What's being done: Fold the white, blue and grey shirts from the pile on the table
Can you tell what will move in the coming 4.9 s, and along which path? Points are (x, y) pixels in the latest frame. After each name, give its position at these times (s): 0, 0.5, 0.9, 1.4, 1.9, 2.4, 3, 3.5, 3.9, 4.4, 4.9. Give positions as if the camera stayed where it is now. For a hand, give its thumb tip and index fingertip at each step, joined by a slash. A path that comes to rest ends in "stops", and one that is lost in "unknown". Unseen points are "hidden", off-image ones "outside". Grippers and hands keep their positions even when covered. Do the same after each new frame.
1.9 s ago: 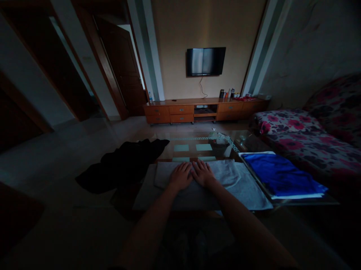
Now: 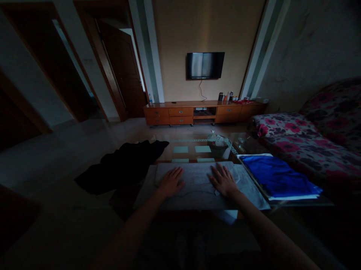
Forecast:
left hand: (183, 181)/(183, 170) (190, 183)/(191, 173) (191, 186)/(191, 174) (193, 175)/(193, 167) (174, 171)/(170, 163) (165, 169)/(158, 162) (157, 174)/(153, 173) (154, 182)/(144, 185) (157, 180)/(150, 181) (157, 180)/(155, 173) (156, 181)/(154, 178)
right hand: (213, 177)/(214, 168) (207, 175)/(208, 169) (205, 177)/(207, 170) (192, 174)/(193, 165) (216, 169)/(220, 162) (227, 168)/(232, 162) (231, 173)/(237, 167) (217, 186)/(219, 180) (209, 190)/(207, 190) (206, 188)/(202, 187) (203, 194)/(199, 192)

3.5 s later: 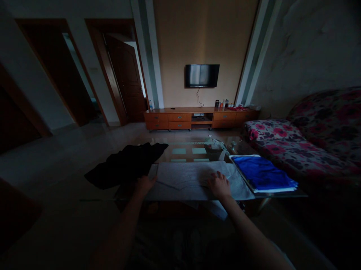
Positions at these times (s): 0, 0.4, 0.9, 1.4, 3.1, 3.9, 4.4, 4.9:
grey shirt: (193, 181) (195, 180) (197, 180) (197, 180) (209, 180) (217, 179) (218, 182) (208, 180)
left hand: (156, 178)/(147, 181) (158, 177)/(152, 178) (158, 176)/(156, 170) (157, 177)/(156, 174) (162, 175)/(163, 177) (166, 177)/(165, 177) (167, 178)/(168, 179) (176, 173)/(178, 174)
right hand: (210, 180)/(212, 175) (203, 183)/(202, 184) (200, 181)/(197, 181) (197, 187)/(195, 185) (174, 167)/(174, 155) (226, 167)/(223, 162) (231, 173)/(238, 170) (216, 170)/(219, 168)

